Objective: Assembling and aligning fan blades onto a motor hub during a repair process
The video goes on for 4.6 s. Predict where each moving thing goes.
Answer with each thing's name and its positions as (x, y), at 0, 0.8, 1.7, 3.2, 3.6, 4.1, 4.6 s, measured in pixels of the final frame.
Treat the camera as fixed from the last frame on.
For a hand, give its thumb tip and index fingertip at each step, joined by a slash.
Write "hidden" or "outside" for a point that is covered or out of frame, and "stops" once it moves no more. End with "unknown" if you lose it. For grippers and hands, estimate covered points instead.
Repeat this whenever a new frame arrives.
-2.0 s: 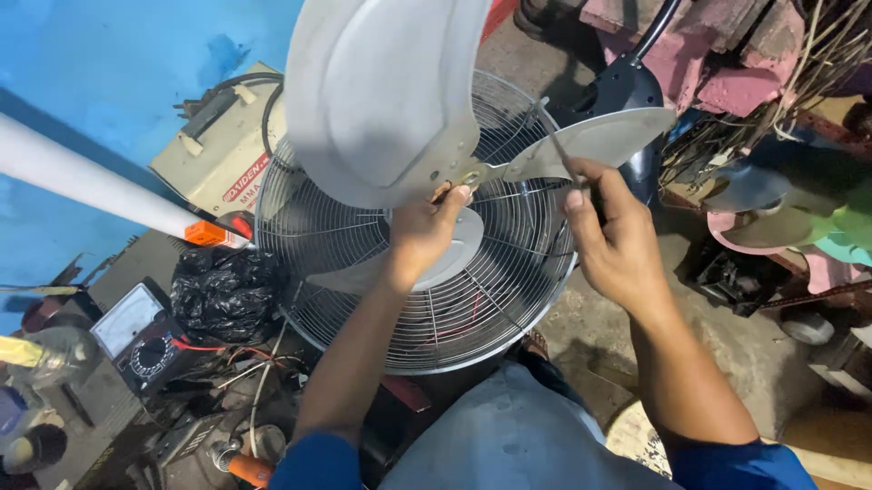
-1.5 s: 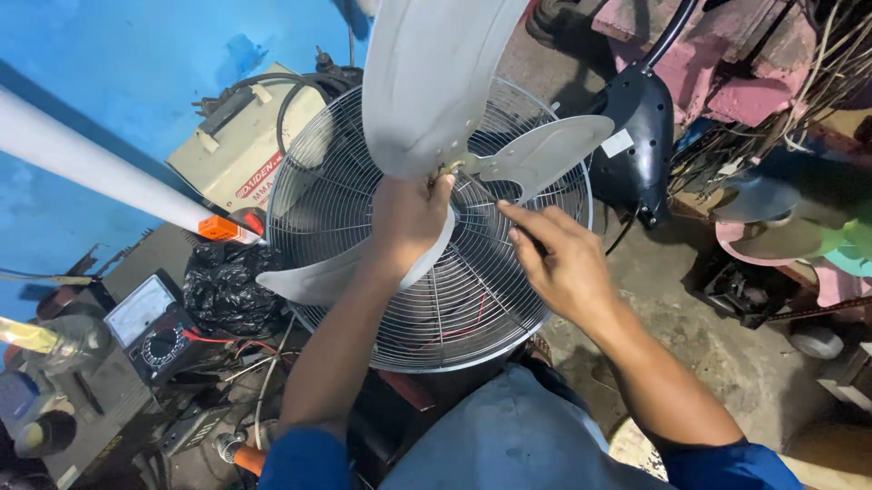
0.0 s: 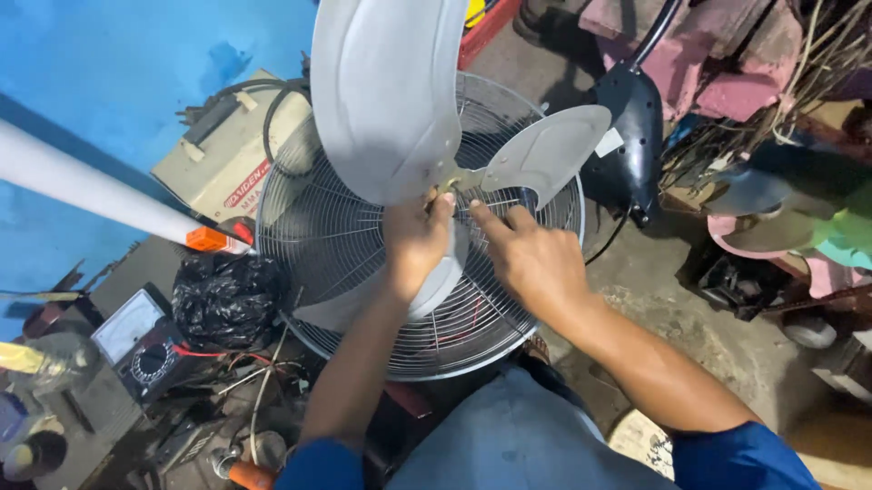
silver three-blade fan propeller: (452, 180) (468, 181) (468, 183) (470, 189) (446, 181) (461, 176) (486, 162)
thin metal file with dark handle: (467, 197) (476, 194) (468, 188) (473, 195) (543, 194) (523, 180) (540, 188)
left hand: (456, 196)/(450, 199) (470, 202)/(463, 207) (460, 200)/(458, 212) (468, 203)/(464, 208) (439, 196)/(429, 220) (437, 173)/(419, 190) (488, 223)/(458, 196)
right hand: (499, 241)/(476, 209) (502, 226)/(482, 202) (499, 224)/(476, 200) (502, 218)/(480, 203) (550, 224)/(550, 208) (542, 194)/(544, 195) (526, 215)/(541, 212)

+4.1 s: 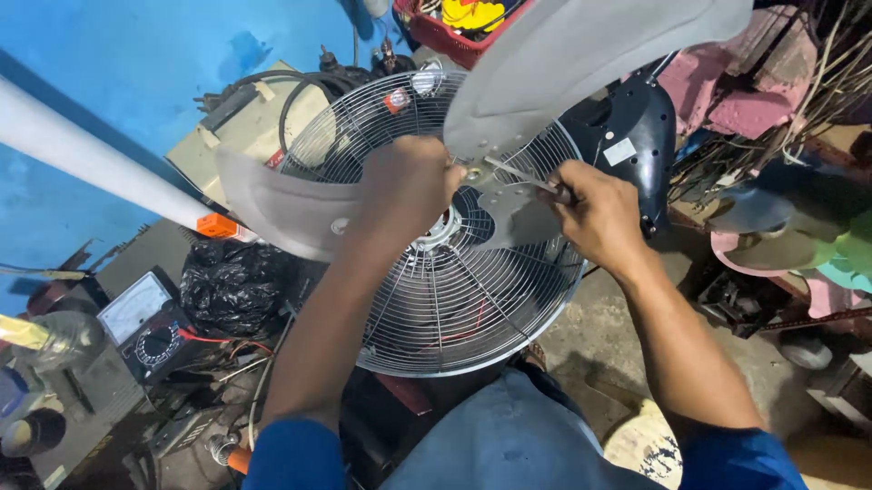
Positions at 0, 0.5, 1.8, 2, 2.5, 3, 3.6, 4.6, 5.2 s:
silver three-blade fan propeller: (474, 173) (499, 162) (493, 191) (485, 189) (486, 188) (482, 190) (484, 196) (480, 193) (467, 190)
thin metal file with dark handle: (534, 181) (551, 190) (506, 207) (499, 209) (494, 205) (490, 206) hidden hidden (479, 204)
left hand: (451, 169)/(433, 185) (499, 221)/(471, 192) (488, 211)/(480, 226) (480, 203)/(472, 223) (481, 208)/(472, 228) (485, 194)/(475, 213) (481, 208)/(473, 228) (476, 208)/(464, 221) (468, 207)/(453, 225)
right hand: (553, 196)/(555, 197) (535, 217)/(551, 214) (540, 241)/(515, 215) (534, 247)/(506, 219) (519, 248)/(499, 218) (514, 246)/(492, 218) (504, 237)/(489, 210) (505, 240)/(489, 213) (512, 239)/(495, 215)

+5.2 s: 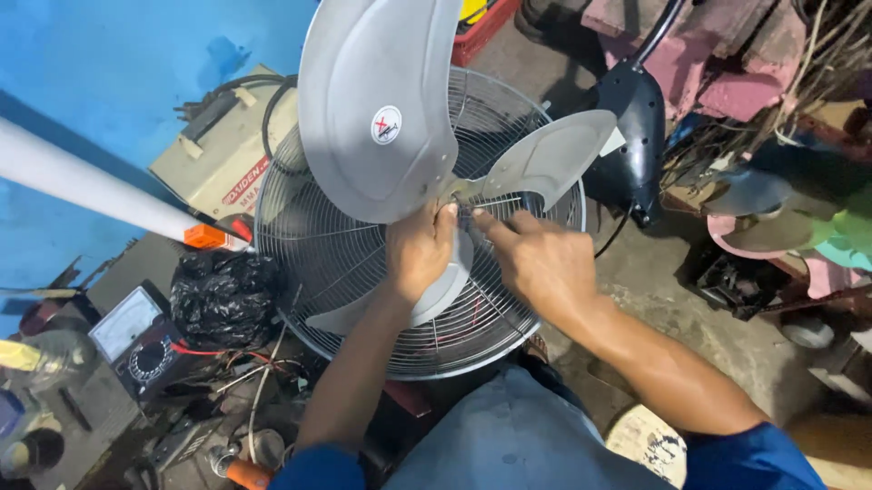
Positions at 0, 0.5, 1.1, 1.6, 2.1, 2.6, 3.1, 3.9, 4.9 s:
silver three-blade fan propeller: (456, 191) (447, 185) (446, 198) (439, 205) (439, 211) (440, 214) (444, 209) (447, 207) (454, 211)
thin metal file with dark handle: (469, 206) (456, 198) hidden hidden (450, 221) (448, 221) (450, 215) (454, 218) (458, 222)
left hand: (457, 208)/(443, 226) (450, 201)/(435, 220) (441, 211)/(433, 232) (429, 218)/(427, 227) (436, 231)/(435, 223) (432, 233)/(430, 217) (436, 228)/(435, 223) stops
right hand: (503, 240)/(486, 216) (493, 232)/(474, 210) (470, 229)/(452, 212) (475, 228)/(451, 215) (474, 233)/(478, 243) (470, 225)/(473, 234) (473, 241)/(469, 241) (469, 230)/(455, 229) (487, 234)/(465, 223)

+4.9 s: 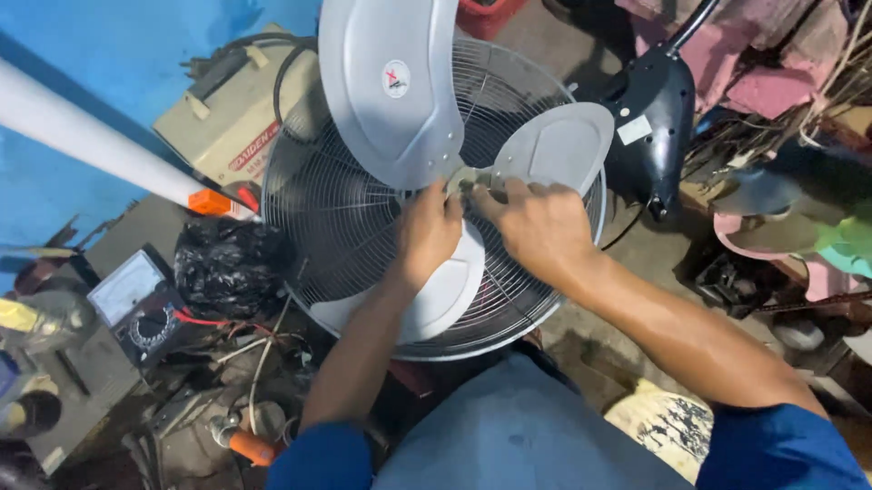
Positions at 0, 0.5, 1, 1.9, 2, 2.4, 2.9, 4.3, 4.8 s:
silver three-blade fan propeller: (465, 181) (464, 177) (450, 181) (474, 181) (457, 175) (432, 157) (430, 167) (457, 188) (483, 186)
thin metal file with dark handle: (471, 191) (478, 184) (544, 190) (501, 203) (533, 210) (516, 265) hidden (500, 207) (522, 211)
left hand: (450, 194)/(451, 192) (457, 198)/(449, 193) (448, 196)/(439, 215) (470, 195)/(463, 217) (463, 193)/(466, 211) (446, 169)/(454, 190) (439, 173)/(439, 178) (475, 186)/(475, 207) (487, 187)/(483, 201)
right hand: (502, 204)/(479, 192) (502, 192)/(498, 192) (560, 212)/(556, 196) (501, 225)/(493, 215) (515, 239)/(513, 229) (506, 281)/(499, 265) (466, 268)/(465, 252) (531, 208)/(524, 225) (552, 227)/(541, 248)

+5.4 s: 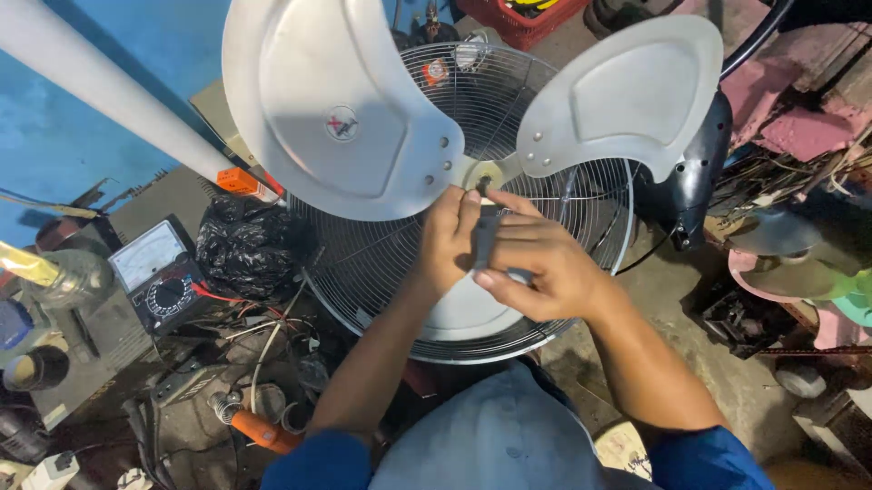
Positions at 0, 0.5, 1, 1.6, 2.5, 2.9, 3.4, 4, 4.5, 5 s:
silver three-blade fan propeller: (484, 178) (418, 165) (370, 223) (386, 207) (405, 214) (388, 227) stops
thin metal file with dark handle: (485, 225) (553, 182) (514, 213) (494, 205) (459, 192) (430, 197) (380, 237) hidden hidden (316, 303)
crumpled black plastic bag: (251, 246) (251, 246) (251, 246) (251, 246) (251, 246) (128, 271) (336, 272) (341, 291) (218, 339) (187, 359)
left hand: (478, 191)/(477, 218) (403, 189)/(416, 193) (364, 247)/(374, 249) (374, 330)/(374, 316) (165, 322)/(159, 323) (195, 294)/(191, 295) (361, 298)/(356, 289) (359, 301)/(351, 291) (240, 395)/(254, 393) (196, 372)/(208, 374)
right hand: (477, 280)/(499, 287) (571, 176)/(565, 170) (536, 222)/(510, 207) (459, 224)/(451, 215) (461, 220)/(460, 213) (446, 203)/(436, 208) (398, 240)/(389, 250) (405, 286)/(386, 280) (269, 312)/(264, 287) (320, 306)/(317, 309)

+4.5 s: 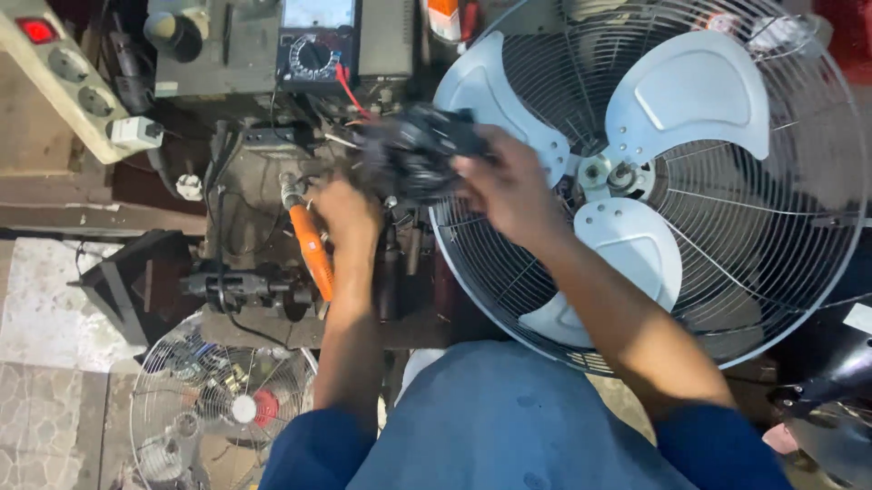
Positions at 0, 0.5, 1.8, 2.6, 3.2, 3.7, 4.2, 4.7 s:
thin metal file with dark handle: hidden (485, 182) (596, 217) (592, 223) hidden hidden (580, 243) (595, 232)
crumpled black plastic bag: (420, 154) (366, 140) stops
dark sandpaper strip: hidden (376, 141) (566, 255) (562, 258) (545, 256) (551, 258) (564, 281) (568, 268)
left hand: (342, 189)/(351, 195) (375, 164)/(382, 174) (582, 256)/(579, 235) (553, 226)/(554, 215) (526, 220)/(519, 223) (513, 218)/(519, 219) (524, 231)/(528, 225) (516, 219)/(522, 205)
right hand: (459, 160)/(463, 129) (489, 188)/(478, 186) (581, 249)/(579, 245) (574, 260)/(570, 250) (560, 257)/(560, 251) (548, 260)/(552, 252) (554, 269)/(555, 258) (562, 256)/(562, 245)

